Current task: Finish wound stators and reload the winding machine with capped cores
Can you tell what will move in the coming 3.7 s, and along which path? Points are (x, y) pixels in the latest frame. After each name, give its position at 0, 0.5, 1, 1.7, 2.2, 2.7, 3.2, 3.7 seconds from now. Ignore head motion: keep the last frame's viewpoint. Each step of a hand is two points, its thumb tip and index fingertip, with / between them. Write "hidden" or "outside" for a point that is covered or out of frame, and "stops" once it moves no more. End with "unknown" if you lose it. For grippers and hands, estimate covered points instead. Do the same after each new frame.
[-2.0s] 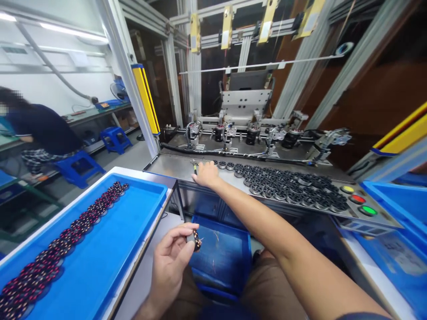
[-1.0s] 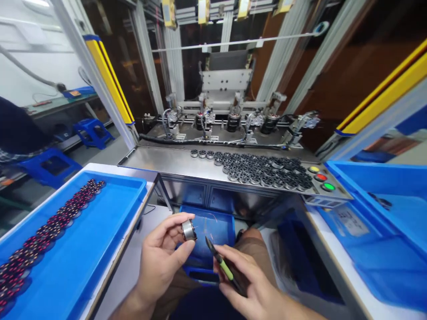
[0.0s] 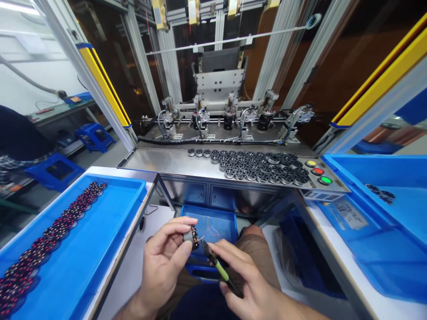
wound stator with copper coils: (191, 237) (191, 240) (194, 242) (195, 239) (190, 240) (189, 242) (186, 238) (140, 242)
green and black pliers: (221, 269) (220, 262) (221, 261) (230, 274) (221, 271) (220, 270) (226, 251) (187, 183)
left hand: (189, 239)/(188, 230) (190, 245)/(190, 234) (193, 250)/(194, 239) (191, 245)/(195, 231) (185, 245)/(185, 235) (184, 249)/(182, 237) (182, 246)/(187, 240) (128, 251)/(139, 215)
right hand: (227, 282)/(204, 243) (226, 274)/(206, 237) (225, 271)/(206, 235) (243, 310)/(220, 254) (230, 303)/(210, 251) (225, 299)/(201, 259) (229, 279)/(217, 235) (187, 194)/(181, 177)

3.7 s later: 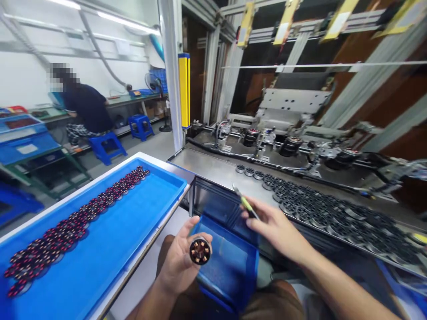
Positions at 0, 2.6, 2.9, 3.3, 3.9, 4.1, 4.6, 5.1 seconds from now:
left hand: (192, 256)/(195, 219) outside outside unknown

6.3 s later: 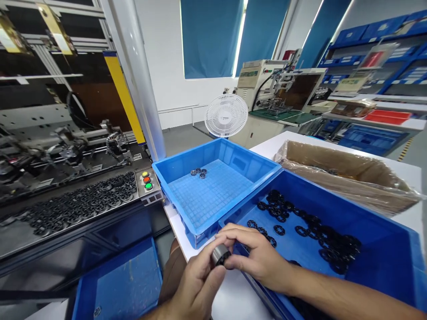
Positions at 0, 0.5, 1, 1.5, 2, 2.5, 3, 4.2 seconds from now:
steel stator core: (219, 254) (199, 243) (185, 240) (184, 241) (219, 258) (215, 258) (215, 260) (218, 318)
black plastic end cap: (223, 259) (202, 247) (179, 241) (179, 242) (213, 257) (209, 257) (209, 259) (217, 319)
black plastic end cap: hidden hidden (237, 226) (254, 211) (228, 261) (223, 259) (223, 262) (225, 314)
left hand: (221, 268)/(223, 234) (207, 252)/(212, 233) (195, 249)/(189, 219) (194, 249)/(189, 221) (236, 285)/(222, 240) (233, 280)/(220, 240) (233, 285)/(220, 243) (186, 271)/(202, 270)
right hand: (220, 261)/(216, 246) (233, 217)/(235, 220) (229, 228)/(232, 227) (257, 212)/(255, 213) (232, 250)/(226, 250) (228, 264)/(223, 250) (230, 270)/(223, 251) outside/(217, 295)

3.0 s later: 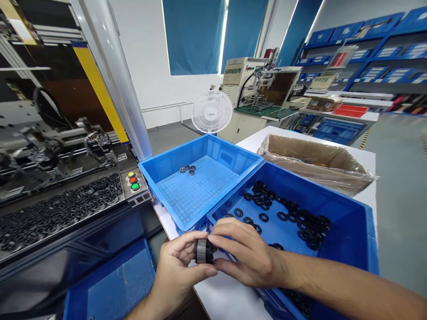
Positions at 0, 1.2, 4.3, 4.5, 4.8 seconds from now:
steel stator core: (202, 251) (211, 304) hidden hidden hidden
black plastic end cap: (196, 251) (207, 307) hidden hidden hidden
black plastic end cap: (209, 252) (215, 300) hidden hidden hidden
left hand: (220, 272)/(207, 234) (176, 266)/(193, 263) (183, 162)/(182, 158) (190, 169)/(189, 165) (191, 173)/(189, 170)
right hand: (215, 258)/(208, 241) (216, 308)/(208, 284) (251, 222)/(240, 228) (251, 228)/(238, 228) (239, 233)/(235, 229)

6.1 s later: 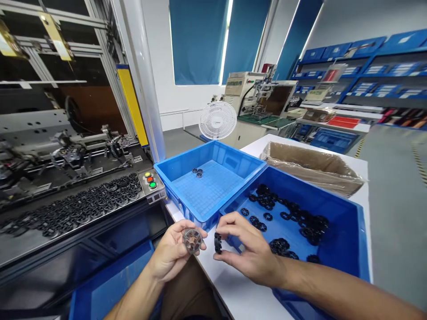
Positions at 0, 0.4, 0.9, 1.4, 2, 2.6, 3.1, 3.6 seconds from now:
steel stator core: (191, 240) (209, 249) (208, 249) (206, 251) (204, 243) (195, 249) (184, 239) (207, 252)
black plastic end cap: (218, 243) (219, 252) (217, 251) (215, 252) (210, 246) (196, 253) (177, 241) (201, 251)
black plastic end cap: hidden hidden hidden hidden hidden (249, 204) (251, 195) (214, 253)
left hand: (187, 248)/(194, 223) (221, 272)/(211, 236) (221, 267)/(210, 236) (218, 270)/(210, 238) (207, 248)/(209, 229) (204, 253)/(200, 238) (194, 248)/(193, 225) (219, 271)/(211, 234)
right hand: (215, 252)/(216, 233) (216, 259)/(217, 242) (217, 259)/(215, 239) (216, 266)/(215, 241) (216, 230)/(217, 208) (244, 209)/(246, 206) (247, 193)/(246, 192) (217, 245)/(211, 243)

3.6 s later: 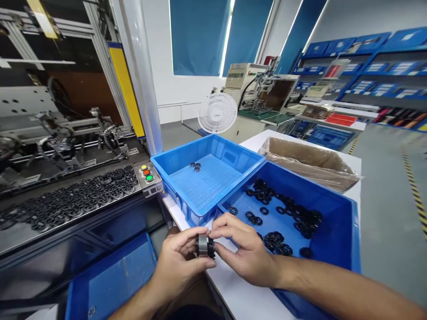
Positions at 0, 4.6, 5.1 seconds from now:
steel stator core: hidden (195, 164) (189, 184)
black plastic end cap: hidden (234, 208) (239, 201)
left hand: (216, 265)/(207, 228) (201, 167)/(200, 164) (195, 190)/(195, 176)
right hand: (214, 239)/(208, 237) (241, 219)/(233, 221) (241, 197)/(233, 197)

